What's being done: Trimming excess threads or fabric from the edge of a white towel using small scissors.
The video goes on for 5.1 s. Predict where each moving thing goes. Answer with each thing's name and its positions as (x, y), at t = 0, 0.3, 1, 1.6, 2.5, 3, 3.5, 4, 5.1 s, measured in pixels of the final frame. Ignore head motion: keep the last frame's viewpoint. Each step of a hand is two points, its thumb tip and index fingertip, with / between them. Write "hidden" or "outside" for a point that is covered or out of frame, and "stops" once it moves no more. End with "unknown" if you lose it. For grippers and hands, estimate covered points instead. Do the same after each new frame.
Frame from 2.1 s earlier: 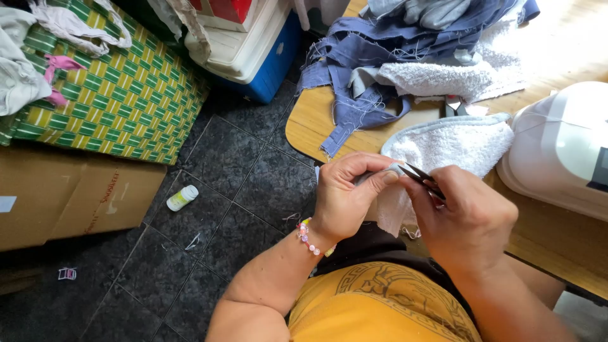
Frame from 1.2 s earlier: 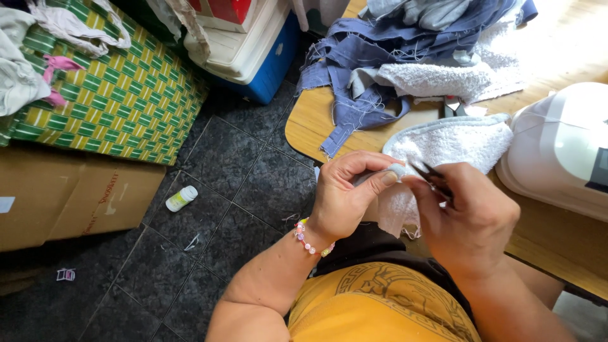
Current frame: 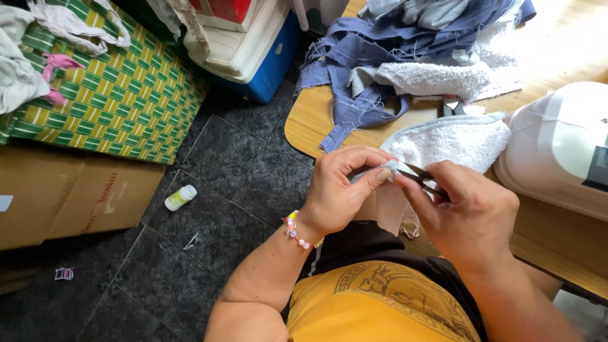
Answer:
left hand: (390, 169)/(393, 173) (390, 171)/(391, 174) (393, 172)/(399, 172) (372, 176)/(379, 174) (376, 175)/(381, 176) (378, 164)/(382, 167) stops
right hand: (397, 177)/(429, 187) (399, 176)/(429, 189) (400, 175)/(429, 189) (394, 186)/(397, 169) (396, 178)/(407, 178) (394, 175)/(418, 184) (392, 176)/(420, 185) stops

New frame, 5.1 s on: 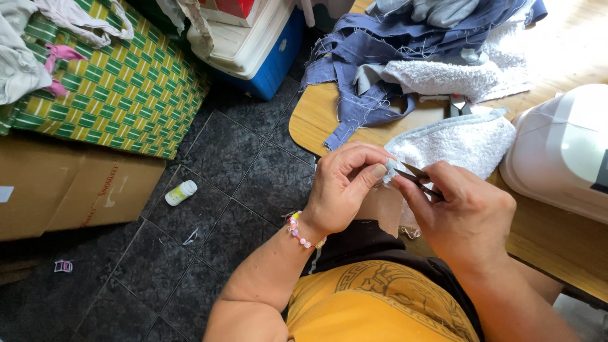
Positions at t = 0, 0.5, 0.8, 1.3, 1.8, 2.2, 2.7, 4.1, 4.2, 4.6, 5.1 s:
white terry towel with grey trim: (452, 143) (453, 143) (453, 143) (450, 148) (453, 137) (433, 154) (446, 135) (431, 157) (448, 138) (452, 138) (453, 134)
small black thread snips: (420, 179) (420, 179) (420, 178) (426, 179) (420, 181) (466, 160) (441, 173) (482, 181) (467, 187) (445, 180) (435, 175)
left hand: (384, 164)/(389, 166) (385, 165)/(391, 168) (386, 165)/(391, 168) (384, 164)/(390, 165) (394, 170)/(395, 172) (392, 171)/(394, 175) (393, 173)/(395, 176) (396, 172)/(399, 176) (399, 174)/(401, 178) (398, 176)/(400, 180) (409, 180)/(406, 180)
right hand: (395, 176)/(427, 188) (398, 176)/(429, 187) (397, 174)/(428, 185) (403, 172)/(431, 182) (415, 181)/(410, 164) (435, 154)/(439, 144) (409, 162)/(407, 153) (441, 164)/(441, 146) (409, 186)/(420, 168) (412, 171)/(426, 179) (432, 157)/(446, 164)

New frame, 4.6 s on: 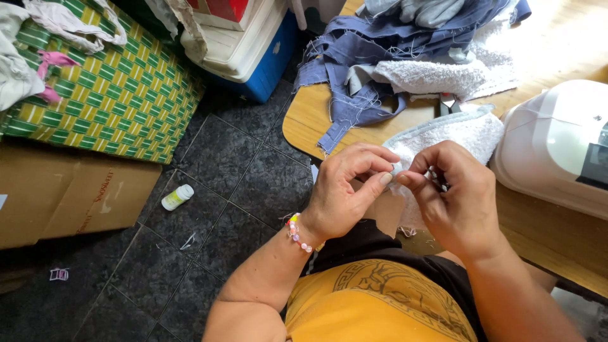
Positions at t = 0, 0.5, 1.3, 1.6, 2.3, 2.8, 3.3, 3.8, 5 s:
white terry towel with grey trim: (441, 136) (442, 132) (457, 134) (465, 130) (439, 140) stops
small black thread snips: (436, 178) (426, 173) (401, 154) (415, 148) (397, 206) (396, 206) (395, 204) (395, 205) (394, 214)
left hand: (389, 174)/(391, 178) (400, 178)/(397, 178) (353, 167)/(361, 174) (345, 163)/(354, 149) (346, 160)/(347, 164) (359, 164)/(351, 166) (336, 144)/(343, 154) (337, 147)/(343, 152) (364, 163)/(355, 164)
right hand: (404, 170)/(417, 177) (423, 155)/(436, 161) (399, 152)/(396, 152) (398, 150)/(398, 122) (394, 192)/(368, 174) (398, 183)/(368, 175) (408, 193)/(370, 176) (415, 197)/(372, 175) (416, 195)/(374, 177)

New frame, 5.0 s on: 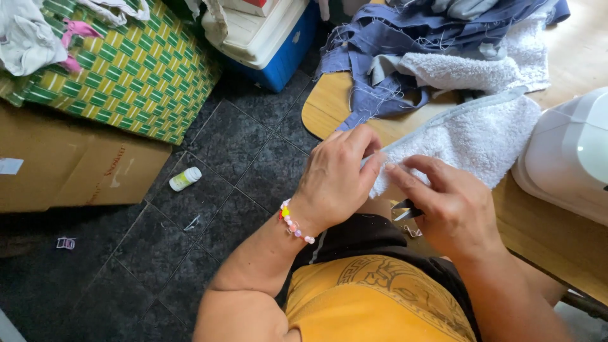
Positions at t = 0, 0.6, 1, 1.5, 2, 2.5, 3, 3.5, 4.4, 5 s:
white terry towel with grey trim: (464, 139) (468, 137) (460, 137) (467, 128) (471, 134) (470, 135) (472, 135) (472, 138) (481, 132) (487, 128)
small black thread snips: (407, 209) (414, 197) (414, 192) (445, 165) (426, 159) (425, 160) (425, 159) (430, 164) (446, 186) (460, 175)
left hand: (382, 154)/(373, 154) (385, 144)/(387, 150) (392, 145)/(395, 151) (402, 148)/(400, 155) (403, 153)/(406, 156) (404, 153)/(405, 157) (404, 154)/(405, 160) (409, 159)/(415, 158) (413, 166)/(413, 168) (418, 168)/(417, 171)
right hand: (430, 192)/(391, 170) (438, 187)/(404, 150) (425, 191)/(402, 152) (438, 157)/(436, 135) (419, 161)/(431, 150) (418, 161)/(431, 154) (418, 160)/(433, 154) (424, 164)/(439, 163) (449, 165)/(432, 164) (427, 163)/(440, 175)

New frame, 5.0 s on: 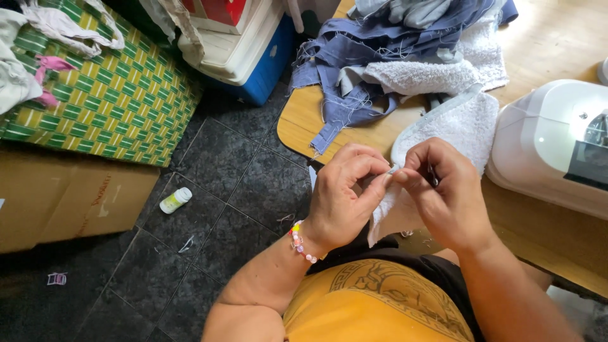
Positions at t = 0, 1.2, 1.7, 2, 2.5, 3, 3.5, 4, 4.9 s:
white terry towel with grey trim: (448, 129) (450, 127) (405, 166) (415, 138) (434, 139) (435, 137) (436, 139) (436, 137) (444, 135)
small black thread snips: (431, 176) (415, 177) (422, 166) (401, 172) (388, 201) (391, 199) (392, 201) (393, 201) (398, 166)
left hand: (389, 174)/(388, 176) (390, 177)/(389, 181) (360, 167)/(363, 166) (343, 170)/(339, 156) (347, 158)/(351, 157) (340, 152)/(345, 157) (349, 157)/(346, 159) (353, 160)/(348, 166) (373, 160)/(373, 162)
right hand: (399, 167)/(413, 178) (400, 155)/(422, 164) (405, 160)/(402, 146) (397, 178)/(390, 158) (402, 181)/(362, 171) (387, 185)/(362, 174) (411, 182)/(362, 174) (407, 182)/(366, 171) (385, 168)/(401, 158)

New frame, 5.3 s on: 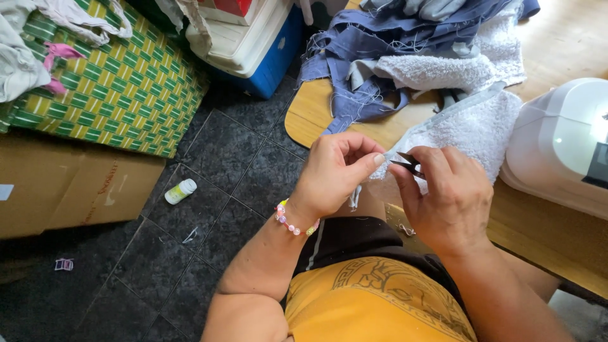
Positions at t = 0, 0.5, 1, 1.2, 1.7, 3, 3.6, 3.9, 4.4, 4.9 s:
right hand: (392, 164)/(413, 157) (391, 164)/(413, 159) (391, 164)/(413, 160) (393, 165)/(416, 160) (394, 164)/(422, 166) (392, 165)/(419, 166) (396, 166)/(416, 165) (396, 165)/(422, 167) (395, 167)/(416, 165) (396, 167)/(416, 167)

